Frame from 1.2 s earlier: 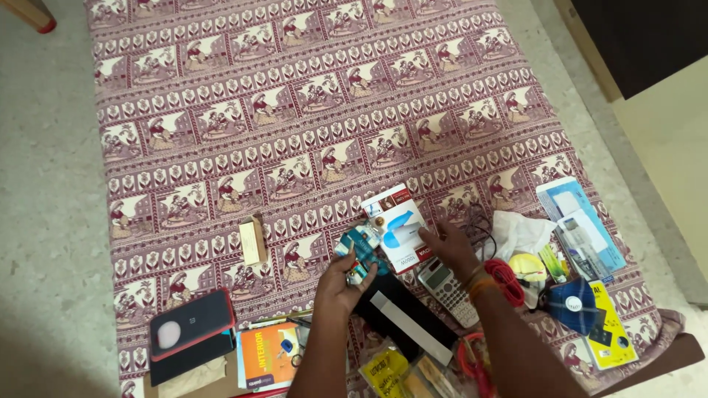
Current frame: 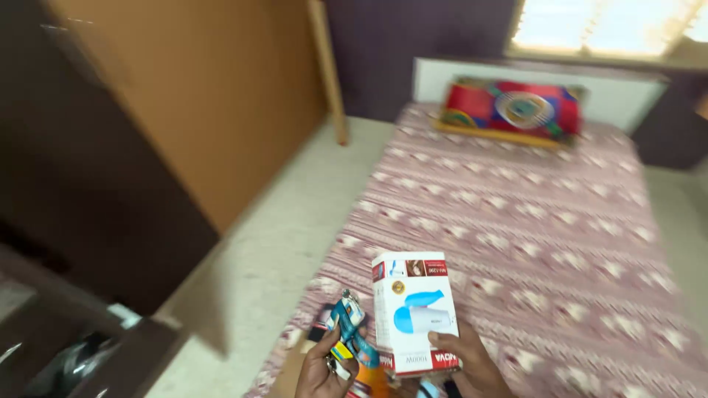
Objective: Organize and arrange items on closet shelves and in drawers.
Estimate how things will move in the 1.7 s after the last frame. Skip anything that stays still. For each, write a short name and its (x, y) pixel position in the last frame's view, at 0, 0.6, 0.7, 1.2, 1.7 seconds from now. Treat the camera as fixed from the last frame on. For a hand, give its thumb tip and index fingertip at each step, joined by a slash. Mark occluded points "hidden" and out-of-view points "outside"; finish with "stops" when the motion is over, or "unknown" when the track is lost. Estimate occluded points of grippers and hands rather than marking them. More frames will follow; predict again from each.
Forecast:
white and red hair dryer box: (416, 313) (129, 376) outside outside outside
teal lanyard with keys: (348, 332) outside outside outside outside
left hand: (334, 328)/(347, 320) outside outside outside outside
right hand: (432, 339)/(420, 321) outside/(172, 349) outside/(103, 364) outside outside

